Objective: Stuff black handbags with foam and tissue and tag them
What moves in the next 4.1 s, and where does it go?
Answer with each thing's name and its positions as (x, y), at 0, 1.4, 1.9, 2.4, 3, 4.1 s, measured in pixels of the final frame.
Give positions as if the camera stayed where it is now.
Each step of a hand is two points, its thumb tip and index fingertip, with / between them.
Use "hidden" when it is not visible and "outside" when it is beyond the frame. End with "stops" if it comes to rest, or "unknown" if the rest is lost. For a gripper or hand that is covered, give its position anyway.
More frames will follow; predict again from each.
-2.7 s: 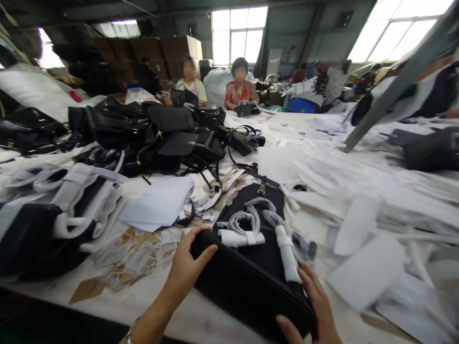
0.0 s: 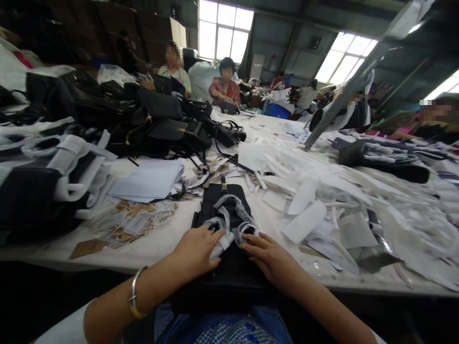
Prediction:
black handbag with wrapped straps: (224, 250) (234, 258) (236, 258) (226, 241) (245, 238) (254, 232)
left hand: (217, 260)/(226, 235) (169, 261)/(180, 254) (202, 259)/(204, 231) (176, 238)/(189, 232) (256, 207)/(262, 210) (249, 199)/(247, 205)
right hand: (257, 257)/(237, 248) (278, 268)/(271, 247) unknown

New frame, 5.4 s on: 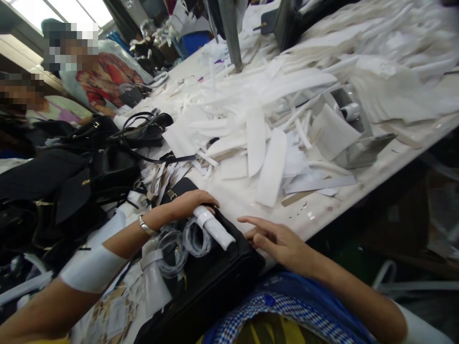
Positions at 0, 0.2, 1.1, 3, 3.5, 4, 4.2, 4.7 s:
black handbag with wrapped straps: (201, 263) (195, 275) (204, 257) hidden hidden hidden (203, 249) (195, 259)
white foam sheet: (183, 137) (183, 137) (183, 137) (183, 135) (174, 128) (167, 97) (155, 83) (264, 174)
left hand: (214, 208)/(217, 206) (182, 209)/(188, 201) (161, 300)/(168, 291) unknown
right hand: (248, 240)/(237, 221) (250, 285)/(237, 236) (228, 241)/(238, 238) (190, 155)/(188, 148) (179, 143)/(176, 137) (166, 100)/(168, 104) (164, 66)/(178, 73) (287, 155)/(292, 158)

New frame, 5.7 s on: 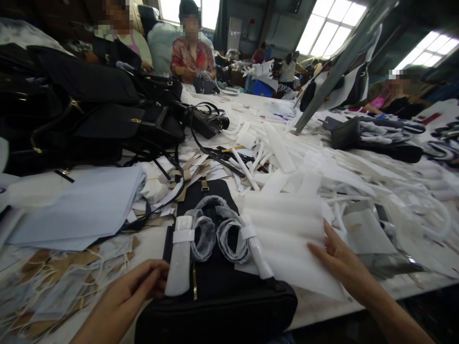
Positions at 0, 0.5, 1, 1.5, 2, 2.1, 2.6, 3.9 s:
black handbag with wrapped straps: (215, 272) (220, 275) (224, 277) (218, 277) (214, 271) (212, 270) (210, 281) (206, 289)
white foam sheet: (288, 239) (278, 246) (274, 248) (261, 248) (247, 249) (242, 248) (232, 248) hidden
right hand: (308, 239)/(316, 217) (297, 250)/(294, 241) (288, 259)/(278, 248) (291, 229)/(289, 209) (239, 219)/(235, 213) (237, 223)/(235, 207) (274, 221)/(260, 228) (276, 306)/(270, 292)

